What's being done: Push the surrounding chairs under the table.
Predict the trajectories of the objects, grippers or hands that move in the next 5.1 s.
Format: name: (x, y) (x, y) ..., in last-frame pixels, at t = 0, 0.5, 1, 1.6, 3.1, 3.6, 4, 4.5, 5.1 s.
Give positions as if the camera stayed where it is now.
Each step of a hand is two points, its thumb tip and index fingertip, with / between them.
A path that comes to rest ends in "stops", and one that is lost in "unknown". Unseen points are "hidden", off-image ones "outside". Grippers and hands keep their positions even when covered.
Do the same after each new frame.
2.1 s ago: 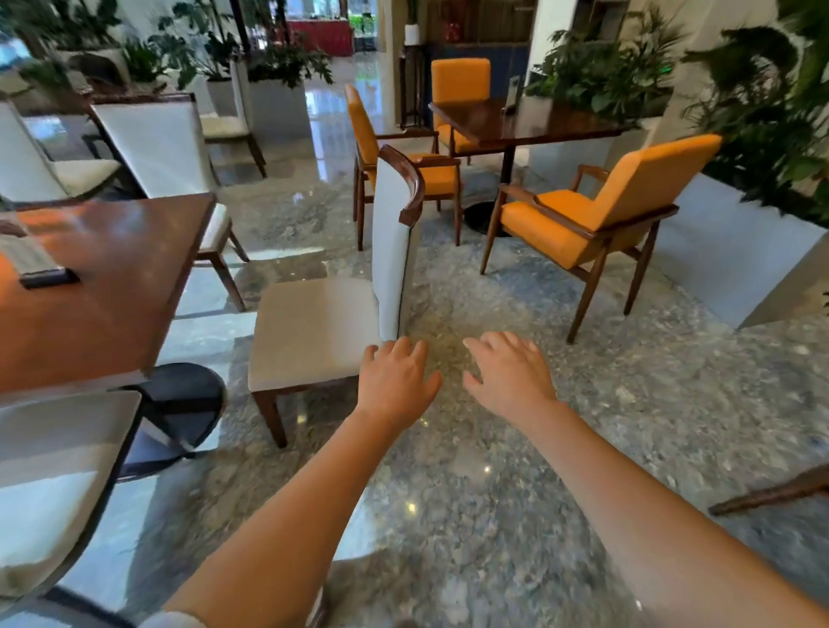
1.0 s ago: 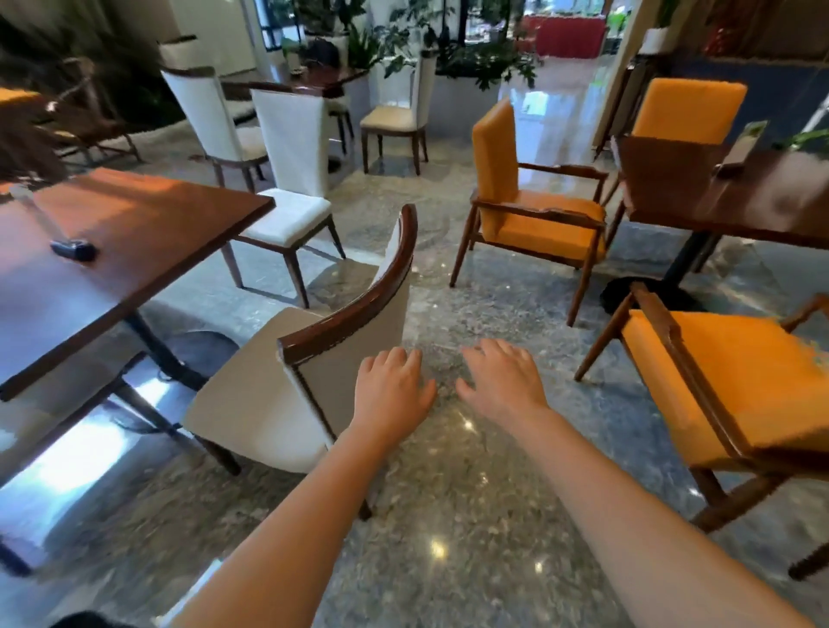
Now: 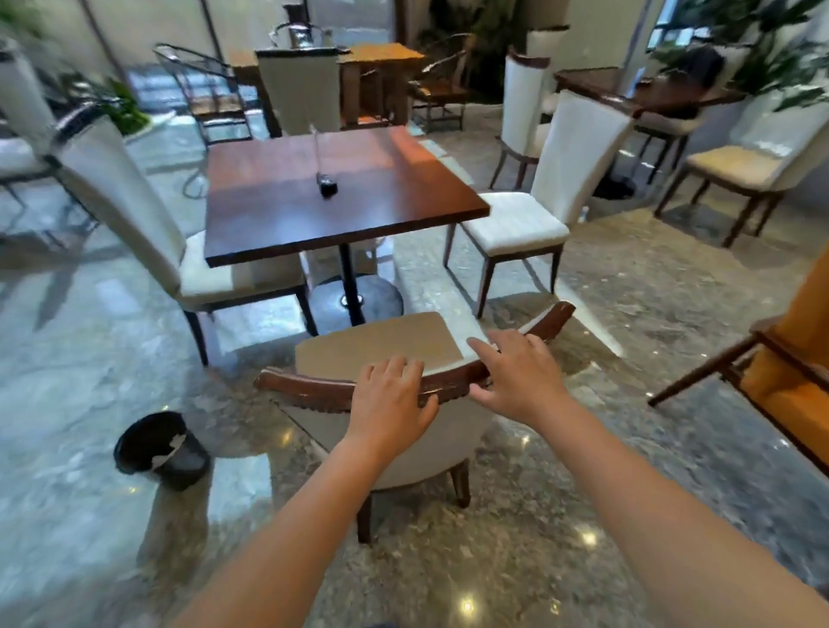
white upholstered chair with wooden trim: (421, 421) (404, 427) (395, 405) (382, 362) (389, 334) (315, 351) stops
left hand: (435, 392)/(419, 363) (419, 407)/(406, 387) (401, 358)/(391, 339) (372, 287)/(365, 274) (415, 238)/(405, 229) (526, 236)/(508, 233) (618, 216)/(599, 212) (636, 167)/(621, 166) (662, 130)/(648, 131)
right hand: (468, 384)/(471, 340) (485, 390)/(484, 367) (461, 353)/(465, 334) (423, 283)/(427, 269) (441, 240)/(440, 230) (541, 238)/(546, 231) (628, 216)/(626, 207) (647, 171)/(648, 169) (673, 131)/(674, 129)

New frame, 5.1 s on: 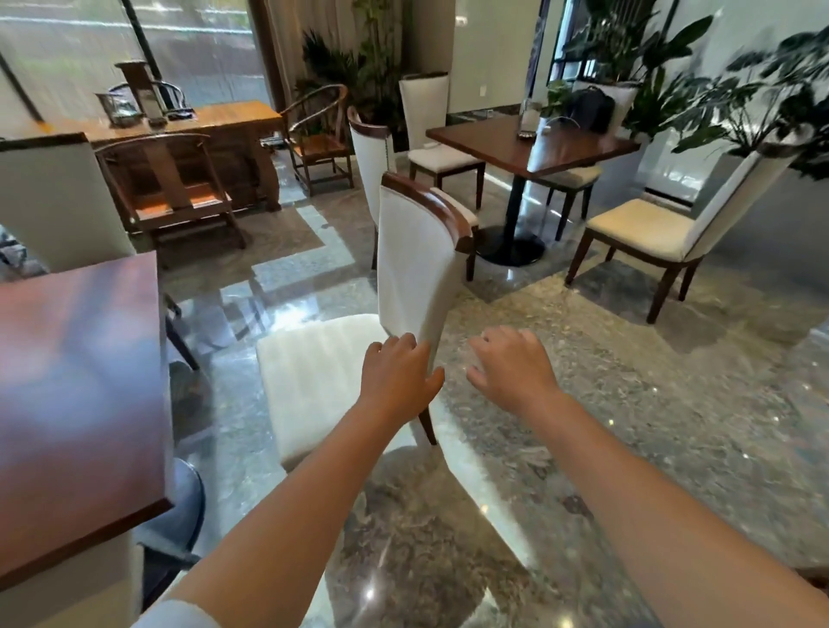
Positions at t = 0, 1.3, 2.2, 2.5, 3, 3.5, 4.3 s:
white upholstered chair with wooden trim: (376, 337) (376, 337) (376, 337) (389, 334) (387, 339) (355, 343) (293, 354)
left hand: (445, 355)/(426, 344) (489, 185)/(470, 184) (450, 196)/(437, 204) (454, 208)/(445, 215) (448, 224)/(439, 221) (406, 229)/(394, 228) (323, 243)/(307, 243)
right hand: (470, 355)/(478, 341) (495, 191)/(486, 180) (448, 199)/(427, 191) (446, 208)/(432, 203) (433, 209)/(425, 205) (395, 211)/(385, 209) (313, 223)/(300, 224)

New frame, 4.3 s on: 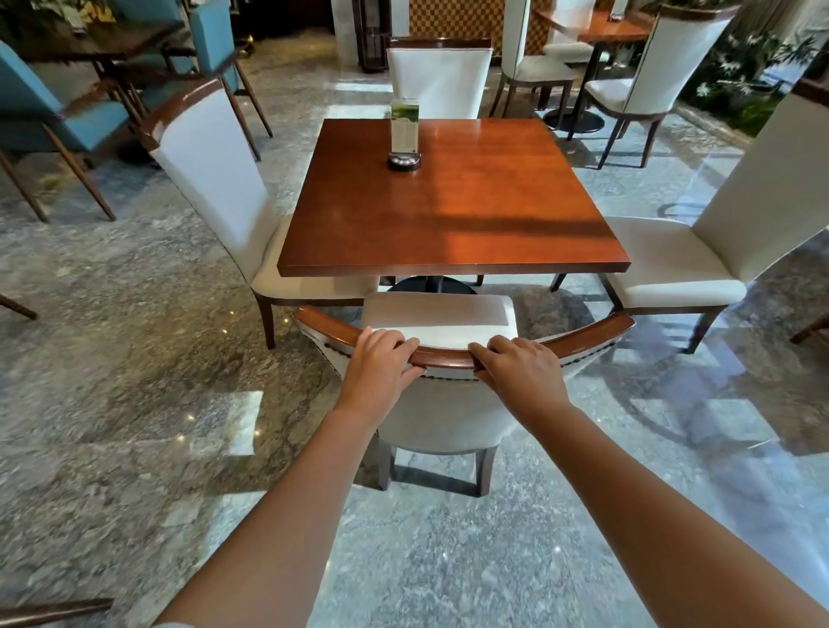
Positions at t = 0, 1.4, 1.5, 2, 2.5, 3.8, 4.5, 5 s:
white upholstered chair with wooden trim: (440, 399) (421, 366) stops
left hand: (419, 371)/(412, 342) (513, 402)/(499, 388) (538, 410)/(520, 392) (766, 418)/(736, 394) outside outside outside outside
right hand: (478, 366)/(475, 343) (577, 405)/(586, 383) (603, 417)/(611, 397) (810, 427)/(814, 409) outside outside outside outside

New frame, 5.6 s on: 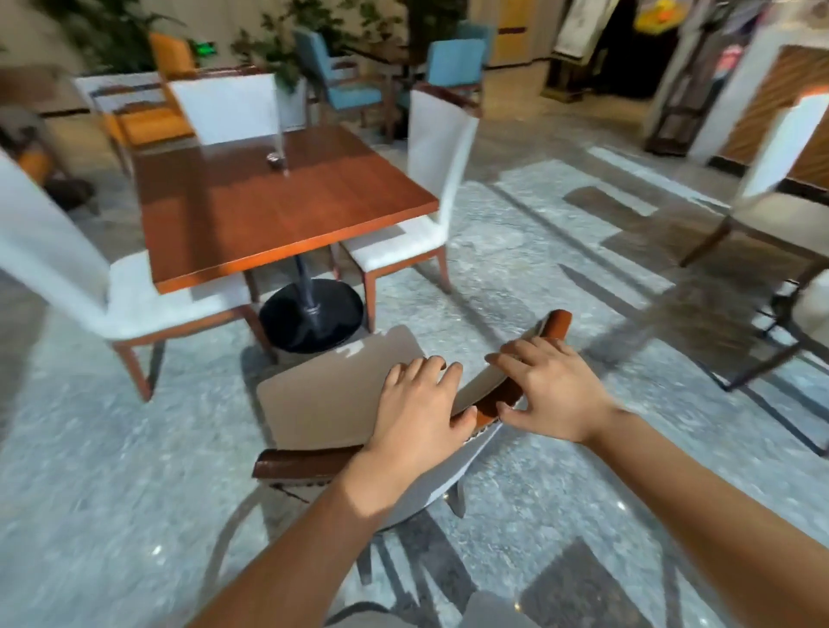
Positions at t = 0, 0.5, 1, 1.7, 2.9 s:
white upholstered chair with wooden trim: (402, 447) (407, 443) (401, 444) (384, 420) (357, 349)
left hand: (470, 405)/(453, 375) (488, 455)/(451, 429) (446, 456)/(427, 432) (405, 407)/(389, 383) (339, 280)/(328, 261)
right hand: (499, 408)/(495, 365) (532, 425)/(506, 390) (514, 418)/(516, 394) (470, 370)/(472, 348) (395, 265)/(392, 248)

